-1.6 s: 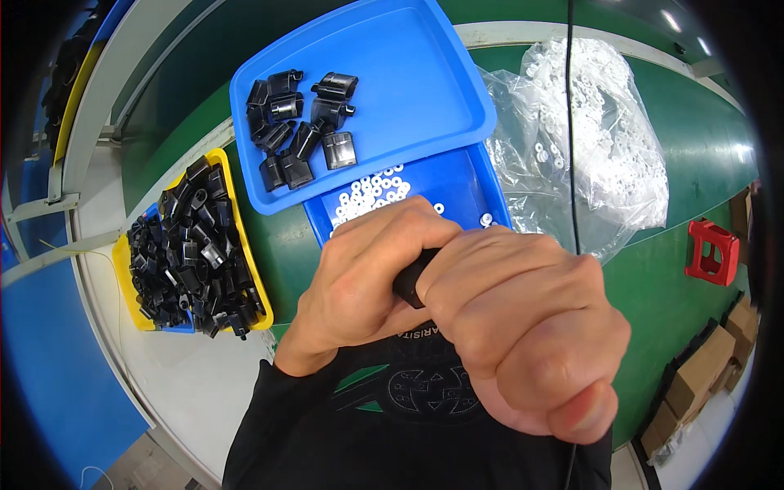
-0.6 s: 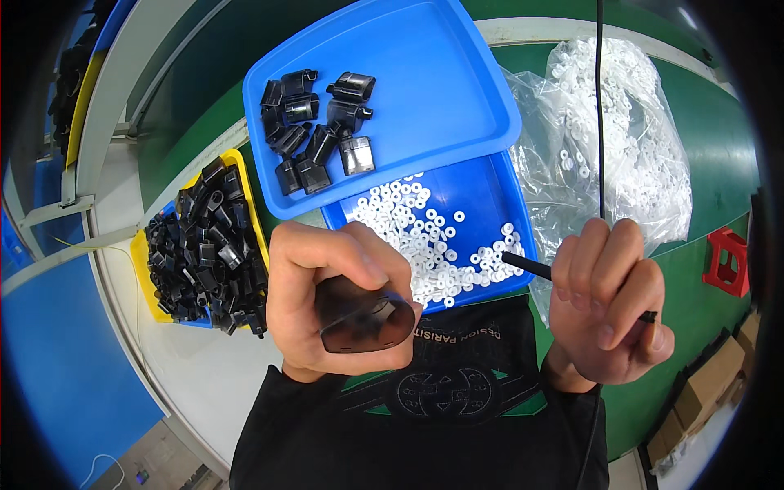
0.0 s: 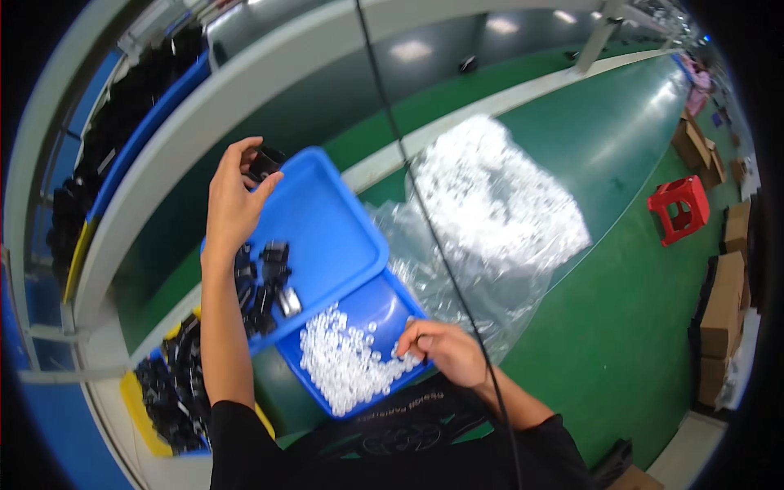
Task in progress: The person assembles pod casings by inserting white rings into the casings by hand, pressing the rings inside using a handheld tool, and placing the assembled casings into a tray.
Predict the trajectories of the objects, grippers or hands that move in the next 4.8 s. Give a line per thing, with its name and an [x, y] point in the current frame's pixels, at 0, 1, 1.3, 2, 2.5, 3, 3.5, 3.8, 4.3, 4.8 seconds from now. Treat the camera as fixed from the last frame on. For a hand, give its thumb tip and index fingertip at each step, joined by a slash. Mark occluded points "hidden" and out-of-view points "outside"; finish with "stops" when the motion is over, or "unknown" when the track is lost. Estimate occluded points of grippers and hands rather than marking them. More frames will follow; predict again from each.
black rod tool: [419, 342] [449, 314] [457, 307] [429, 296] [413, 324] [411, 328] [390, 356] [386, 368] [386, 375] [359, 361]
black pod casing: [265, 163] [438, 68] stops
black pod casing: [277, 273] [277, 273] [275, 279] [262, 280] [266, 331] [292, 344] [326, 358] [332, 361] [337, 367] [343, 358]
small white ring: hidden hidden hidden [381, 328] [387, 382] [380, 376] [354, 364] [348, 363] [340, 362] hidden
left hand: [274, 172]/[260, 141] [289, 272]/[275, 247] [297, 296]/[282, 271] [287, 288]/[265, 260] [268, 338]/[272, 299] [311, 358]/[290, 321] [352, 367]/[320, 350] [360, 368]/[325, 352] [363, 370]/[331, 343] [374, 359]/[341, 344]
right hand: [422, 343]/[399, 354] [411, 333]/[400, 327] [414, 333]/[398, 313] [390, 329]/[384, 320] [402, 382]/[387, 375] [393, 380]/[383, 372] [366, 367]/[350, 350] [358, 377]/[341, 354] [358, 381]/[337, 346] [413, 396]/[419, 412]

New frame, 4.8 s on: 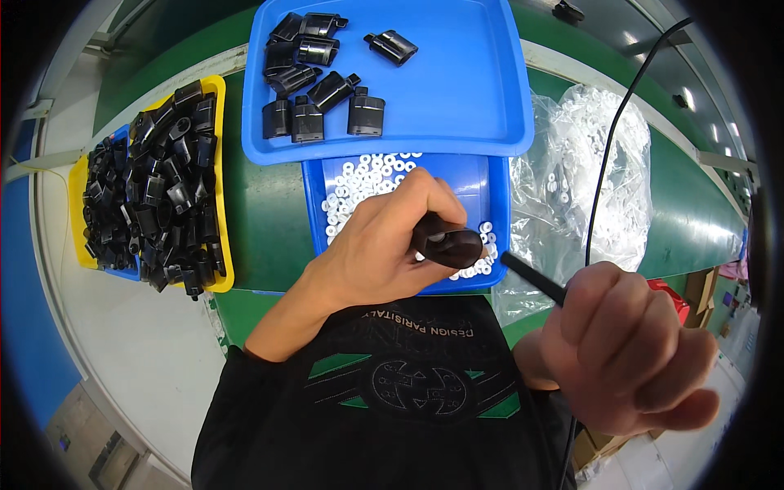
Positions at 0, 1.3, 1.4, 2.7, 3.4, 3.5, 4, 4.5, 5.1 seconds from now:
black rod tool: [539, 282] [604, 376] [609, 356] [528, 302] [482, 250] [481, 246] [484, 248] [512, 255] hidden
black pod casing: [447, 243] [465, 257] [464, 248] [451, 235] outside outside outside stops
black pod casing: [365, 114] [365, 114] [365, 114] [365, 114] [365, 114] [365, 114] [365, 114] [365, 114] [365, 98]
left hand: [474, 263]/[452, 221] [488, 258]/[489, 218] [490, 255]/[490, 212] [478, 221]/[452, 191] outside outside [376, 44]/[379, 4] [370, 126]/[360, 76] [372, 126]/[378, 81]
right hand: [711, 397]/[631, 400] [656, 387]/[555, 363] [658, 391]/[557, 365] [660, 489]/[637, 444] [417, 246]/[423, 238] [417, 243]/[422, 239] [421, 248]/[425, 240] [440, 245]/[447, 244] [453, 240]/[456, 234]

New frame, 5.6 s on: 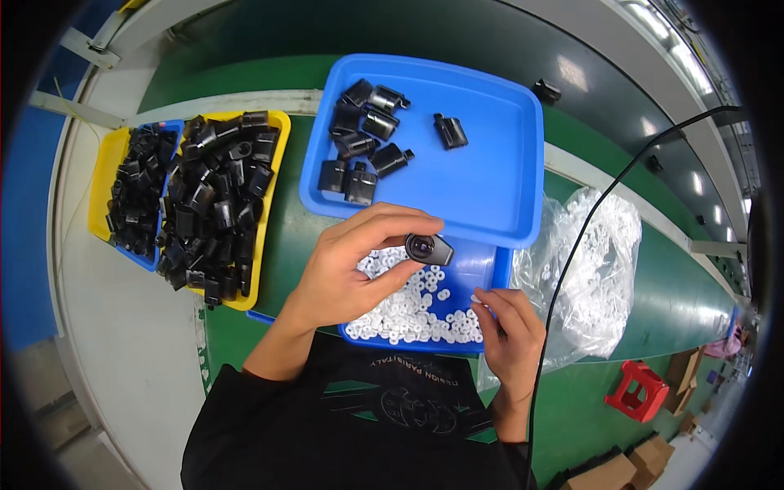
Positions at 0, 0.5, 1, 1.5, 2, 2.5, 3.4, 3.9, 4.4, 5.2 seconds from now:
black rod tool: hidden [522, 331] [518, 347] [508, 344] [518, 344] hidden hidden [507, 357] [513, 372] [514, 370]
black pod casing: [429, 250] [436, 251] [457, 298] [463, 309] [475, 304] [471, 308] [464, 311] [460, 319] [464, 333] [452, 321]
small white ring: [475, 298] [489, 306] [481, 325] [472, 313] [464, 303] hidden hidden hidden hidden hidden
left hand: [419, 266]/[434, 224] [431, 279]/[445, 217] [441, 315]/[444, 279] [443, 330]/[446, 293] [395, 258]/[379, 244] [402, 261]/[379, 244] [384, 249]/[384, 254] [374, 259]/[381, 255] [394, 292]/[421, 268] [461, 332]/[469, 312]
right hand: [475, 306]/[480, 292] [468, 315]/[493, 292] [462, 339]/[488, 311] [453, 331]/[484, 293] [462, 328]/[496, 293] [462, 331]/[497, 296] [452, 330]/[485, 298] [450, 336]/[484, 304] [451, 351]/[491, 319] [630, 428]/[562, 438]

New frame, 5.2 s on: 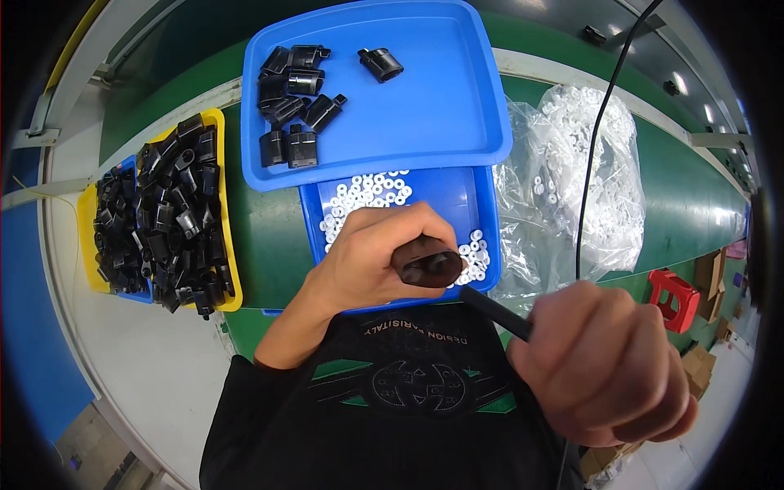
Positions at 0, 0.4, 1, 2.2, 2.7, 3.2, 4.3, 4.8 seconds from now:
black rod tool: [502, 316] [459, 294] [446, 313] hidden hidden [517, 326] [473, 348] [557, 312]
black pod casing: [428, 262] [445, 281] [443, 290] [471, 288] [446, 256] [400, 274] [434, 316] [384, 305]
left hand: [447, 272]/[447, 247] [463, 296]/[460, 257] [469, 306]/[468, 265] [485, 300]/[483, 259] [471, 280]/[459, 235] [432, 284]/[430, 258] [456, 326]/[454, 287] [424, 288]/[409, 279]
right hand: [681, 389]/[587, 404] [653, 357]/[554, 379] [628, 382]/[527, 378] [624, 424]/[550, 384] [625, 379]/[527, 353] [633, 430]/[581, 421] [570, 439]/[552, 432] [678, 374]/[653, 384]

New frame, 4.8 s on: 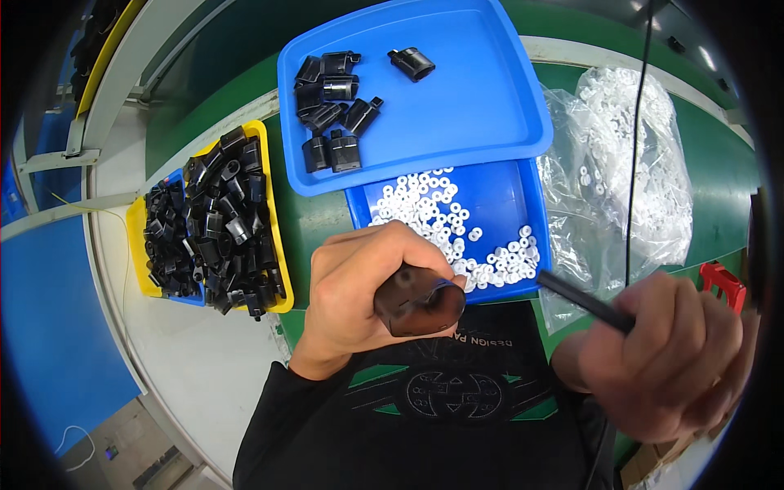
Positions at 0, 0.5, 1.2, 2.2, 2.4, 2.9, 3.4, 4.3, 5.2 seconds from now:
black rod tool: [590, 305] [575, 246] hidden hidden hidden [549, 283] [557, 263] [549, 238] [495, 278]
black pod casing: [419, 301] [458, 105] [538, 3] [577, 17] stops
black pod casing: [413, 64] [413, 64] hidden [433, 86] [459, 170] [462, 221] [479, 230] [465, 256] [479, 269]
small white ring: hidden hidden hidden [488, 236] [516, 237] [466, 223] hidden hidden hidden
left hand: [461, 285]/[442, 275] [438, 152]/[395, 110] [532, 21]/outside [433, 113]/[438, 69] [466, 191]/[454, 138] [488, 246]/[446, 194] [454, 239]/[426, 191] [489, 265]/[494, 241] [496, 283]/[491, 247]
right hand: [713, 373]/[689, 385] [510, 244]/[506, 228] [480, 245]/[485, 242] [491, 245]/[498, 231] [504, 250]/[522, 230] [463, 264]/[495, 209] [483, 266]/[510, 214] [643, 367]/[565, 338] [685, 336]/[580, 375]

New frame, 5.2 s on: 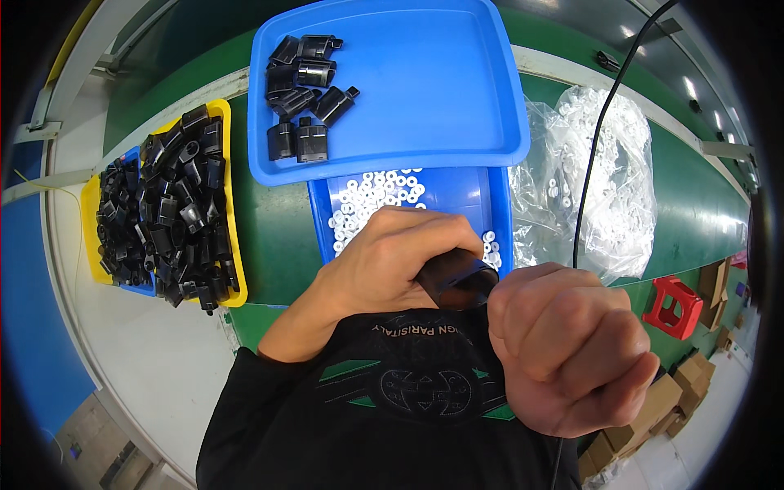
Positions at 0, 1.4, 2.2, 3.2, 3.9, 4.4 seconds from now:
black rod tool: [485, 298] [500, 260] [506, 263] [479, 286] [517, 305] [520, 303]
black pod casing: [457, 281] [576, 45] [572, 33] stops
black pod casing: [295, 102] hidden hidden [413, 137] [439, 239] [451, 252]
small white ring: hidden hidden hidden [454, 256] [469, 261] hidden
left hand: [466, 291]/[466, 257] [543, 65]/[529, 30] [318, 93]/[298, 53] [388, 155]/[393, 110] [429, 264]/[436, 223] [430, 271]/[442, 227]
right hand: [666, 365]/[562, 391] [435, 252]/[441, 249] [435, 251]/[439, 245] [455, 264]/[458, 242] [453, 272]/[476, 232] [454, 287]/[480, 235]

